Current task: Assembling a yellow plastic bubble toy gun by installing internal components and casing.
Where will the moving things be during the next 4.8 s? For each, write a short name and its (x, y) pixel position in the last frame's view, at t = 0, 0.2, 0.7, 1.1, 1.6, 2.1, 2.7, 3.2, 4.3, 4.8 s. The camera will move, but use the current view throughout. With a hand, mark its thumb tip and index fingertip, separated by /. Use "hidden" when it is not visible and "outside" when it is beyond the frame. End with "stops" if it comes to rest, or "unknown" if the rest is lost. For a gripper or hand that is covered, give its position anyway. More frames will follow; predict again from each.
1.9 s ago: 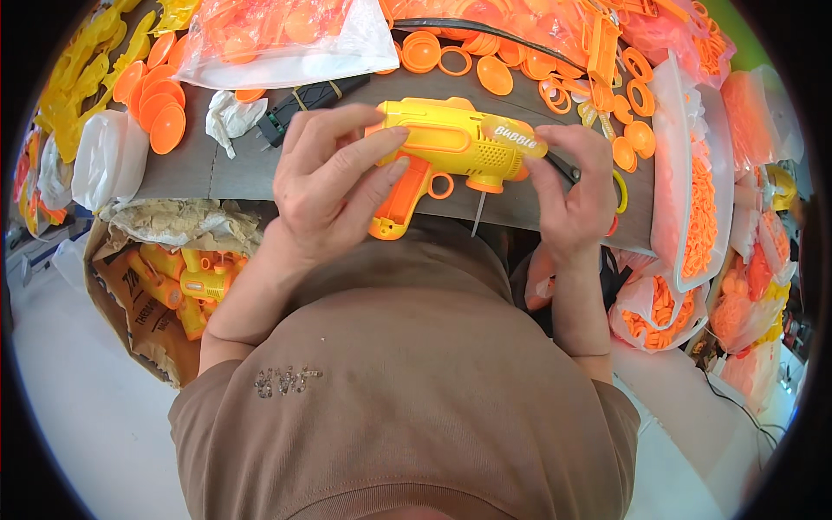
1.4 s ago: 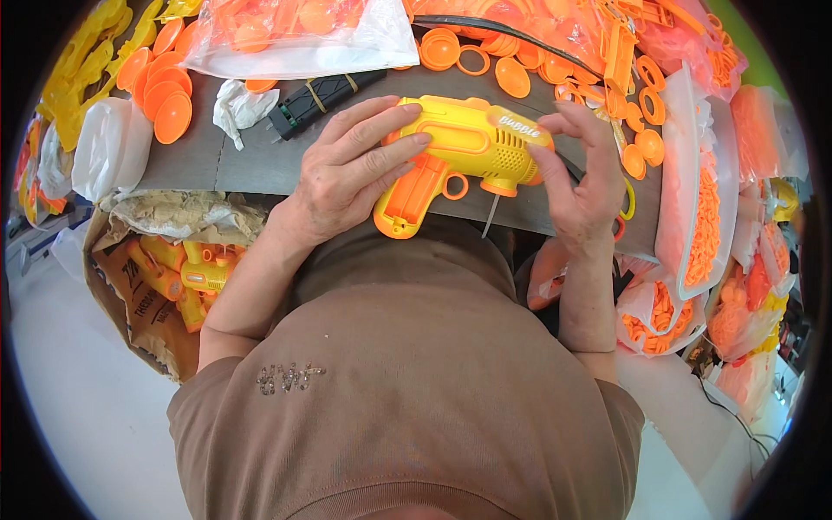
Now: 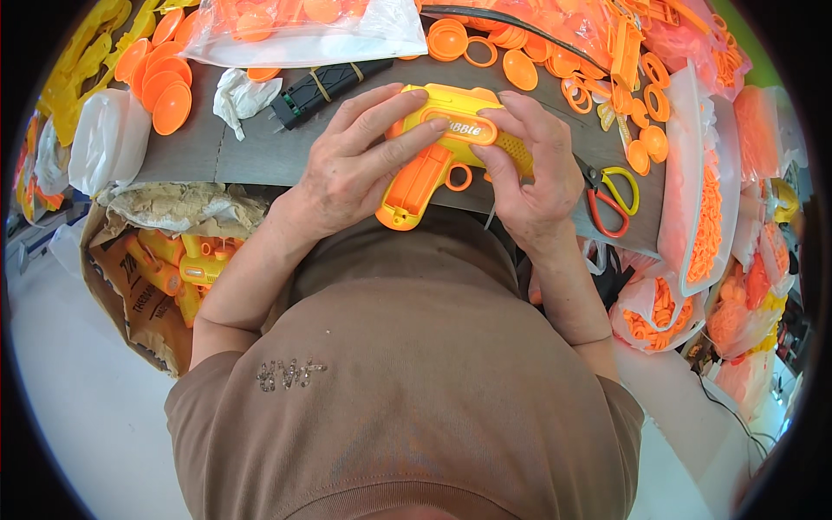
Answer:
assembled yellow bubble gun: (449, 134) (448, 135) (460, 130) (458, 133) (490, 136) (471, 130) (473, 137) (474, 135) (479, 143) (488, 143)
orange oval trim frame: hidden hidden hidden hidden hidden hidden (615, 103) (571, 129) (486, 137) (501, 139)
right hand: (484, 143)/(502, 99) (487, 154)/(498, 117) (482, 161)/(491, 120) (446, 161)/(468, 100) (579, 123)/(598, 116) (581, 138)/(591, 130) (610, 106)/(620, 103) (601, 142)/(597, 131) (591, 143)/(590, 124) (592, 143)/(599, 139)

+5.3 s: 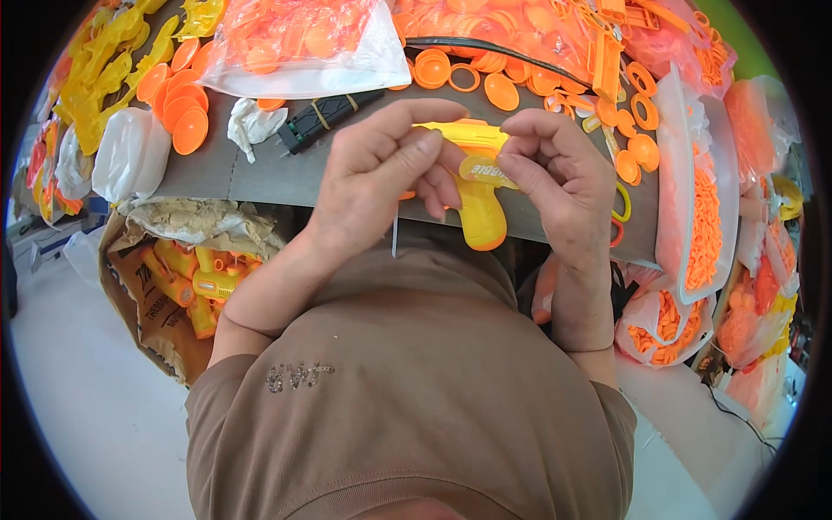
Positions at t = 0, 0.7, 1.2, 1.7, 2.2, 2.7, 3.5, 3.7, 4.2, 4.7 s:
assembled yellow bubble gun: (462, 153) (462, 153) (462, 153) (462, 153) (448, 160) (450, 161) (447, 162) (446, 158) (450, 174) (276, 264)
orange oval trim frame: hidden hidden hidden (466, 151) (466, 156) (468, 157) (465, 160) (465, 157) (472, 175) (287, 281)
oval BUBBLE label plate: (489, 172) (479, 166) (470, 191) (479, 178) (529, 155) (472, 159) (467, 161) (467, 158) (473, 177) (290, 280)
left hand: (433, 138)/(459, 119) (449, 151)/(447, 121) (483, 205)/(487, 189) (461, 168)/(487, 189) (408, 192)/(435, 159) (412, 192)/(443, 159) (411, 194)/(447, 167) (413, 193)/(448, 165) (424, 201)/(435, 117) (289, 307)/(264, 222)
right hand: (507, 161)/(506, 126) (496, 194)/(518, 151) (480, 173)/(488, 135) (481, 197)/(503, 179) (533, 168)/(561, 128) (479, 170)/(507, 112) (495, 149)/(489, 118) (492, 148)/(487, 123) (503, 161)/(504, 109) (299, 273)/(265, 206)

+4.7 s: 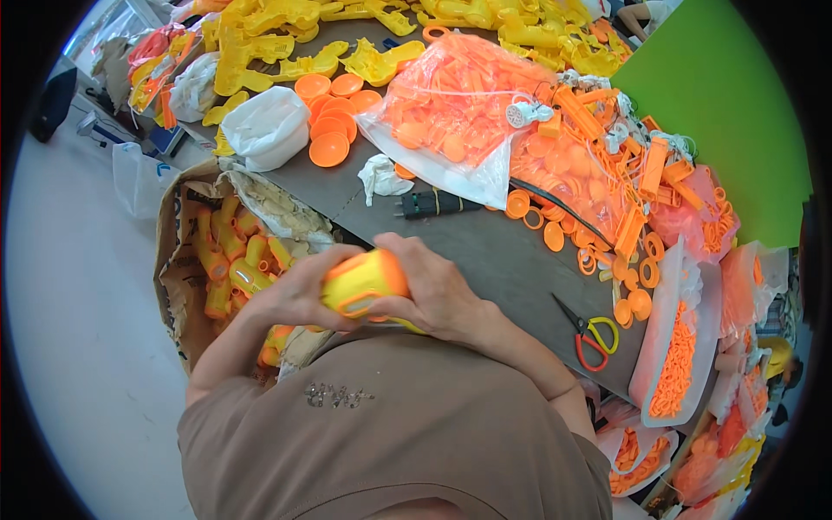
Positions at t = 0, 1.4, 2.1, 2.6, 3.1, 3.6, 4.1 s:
yellow gun casing half: (380, 61) (380, 61) (383, 56) (436, 15) (524, 262) (535, 241) (535, 241)
white bubble mechanism with tube: (525, 113) (525, 113) (525, 113) (525, 113) (525, 113) (540, 88) (557, 74)
left hand: (347, 324)/(360, 253) (368, 70)/(363, 63) (370, 63)/(357, 48) (422, 27)/(414, 2) (509, 252)/(544, 245) (488, 160)/(504, 136) (579, 82)/(571, 91)
right hand: (381, 300)/(386, 242) (468, 281)/(471, 272) (474, 277)/(471, 270) (497, 268)/(493, 263) (590, 222)/(591, 214) (538, 98)/(539, 86) (558, 92)/(575, 70)

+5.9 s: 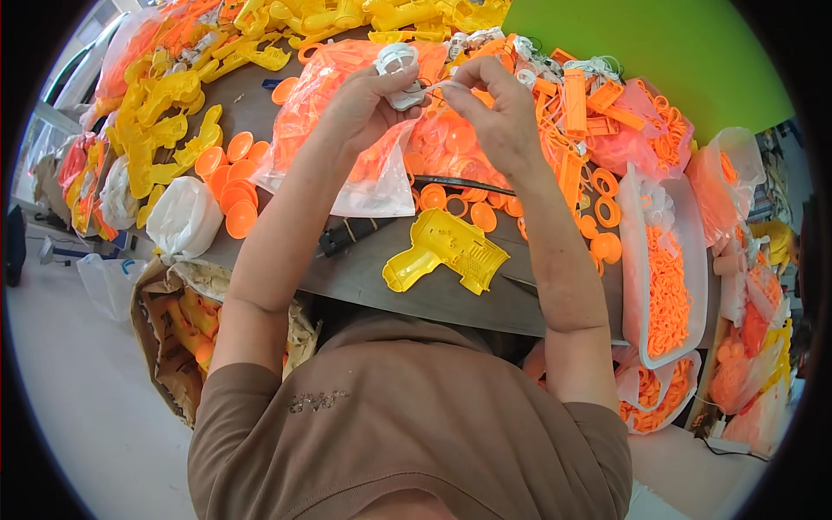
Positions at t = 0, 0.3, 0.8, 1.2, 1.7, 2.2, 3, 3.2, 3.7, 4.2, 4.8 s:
yellow gun casing half: (447, 250) (447, 250) (447, 250) (447, 250) (447, 250) (457, 260) (456, 279) (452, 278) (450, 284) (446, 284) (453, 272)
white bubble mechanism with tube: (400, 74) (397, 70) (407, 83) (445, 113) (463, 218) (493, 190) (487, 215) (486, 213) (489, 217) stops
orange battery compartment: (473, 78) (473, 78) (473, 78) (478, 130) (458, 158) (423, 195) stops
left hand: (409, 65)/(413, 70) (401, 61)/(408, 68) (404, 70)/(417, 78) (467, 131)/(450, 121) (471, 235)/(462, 217) (505, 206)/(491, 194) (495, 235)/(484, 201) (497, 233)/(486, 198) (495, 235)/(486, 197) (494, 236)/(489, 201) (486, 239)/(485, 200)
right hand: (447, 91)/(458, 86) (427, 174)/(432, 156) (467, 131)/(466, 127) (460, 174)/(463, 177) (467, 265)/(468, 272) (487, 249)/(490, 253) (487, 257)/(494, 261) (482, 255)/(492, 258) (482, 257)/(491, 255) (479, 257)/(479, 246) (478, 283)/(475, 258)

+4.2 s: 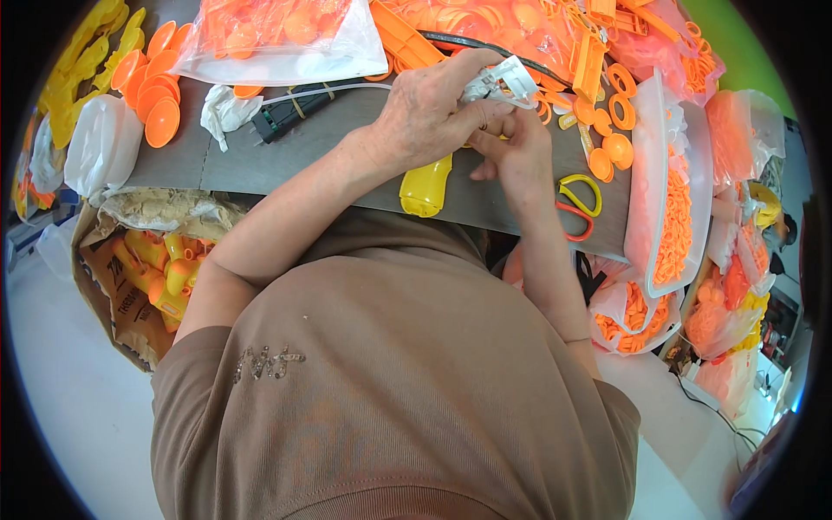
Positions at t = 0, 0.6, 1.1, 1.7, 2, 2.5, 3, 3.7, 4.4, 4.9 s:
yellow gun casing half: (433, 169) (443, 153) (440, 126) stops
white bubble mechanism with tube: (502, 86) (496, 88) (491, 86) (502, 86) (506, 92) (516, 106) (497, 104) (479, 109) (471, 113) (471, 111)
orange battery compartment: (404, 39) (404, 39) (404, 39) (404, 39) (433, 59) (393, 67) (409, 115) (396, 106) (397, 120) (395, 150)
left hand: (500, 111)/(496, 64) (487, 113)/(488, 64) (481, 113)/(484, 62) (451, 172)/(469, 154) (414, 55)/(436, 48) (443, 82)/(460, 62) (395, 129)/(407, 91) (407, 141)/(416, 114) (405, 132)/(401, 102) (424, 117)/(413, 99)
right hand: (473, 136)/(472, 122) (469, 169)/(468, 137) (507, 85)/(515, 56) (534, 86)/(527, 65) (542, 91)/(529, 72) (551, 106)/(530, 88) (517, 109)/(520, 94) (495, 112)/(504, 97) (478, 120)/(495, 106) (483, 119)/(493, 104)

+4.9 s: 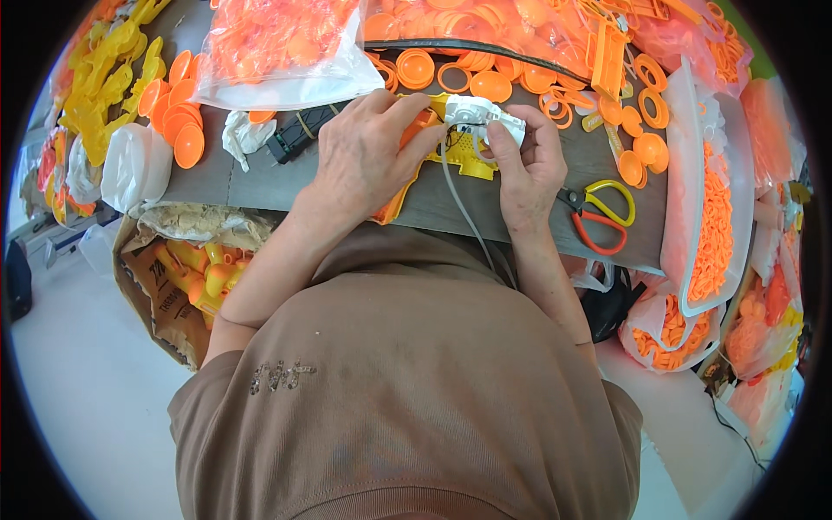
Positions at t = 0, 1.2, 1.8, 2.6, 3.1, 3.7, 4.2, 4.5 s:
yellow gun casing half: (435, 146) (440, 142) (427, 152) (427, 152) (427, 152) (412, 168) (420, 122) (409, 107)
white bubble mechanism with tube: (482, 120) (477, 122) (459, 110) (442, 111) (453, 130) (420, 125) (408, 87) (398, 69)
orange battery compartment: (400, 166) (402, 160) (397, 137) (397, 137) (397, 137) (353, 201) (360, 172) (358, 167)
left hand: (431, 130)/(420, 112) (409, 134)/(408, 102) (430, 136)/(418, 107) (416, 149)/(420, 141) (405, 139)/(436, 108) (397, 142)/(393, 92) (397, 115)/(389, 64) (384, 104)/(385, 55)
right hand: (494, 127)/(506, 110) (488, 129)/(500, 112) (472, 113)/(475, 98) (439, 108)/(448, 76) (424, 129)/(433, 84) (437, 203)/(441, 124) (427, 149)/(444, 48) (408, 133)/(436, 38)

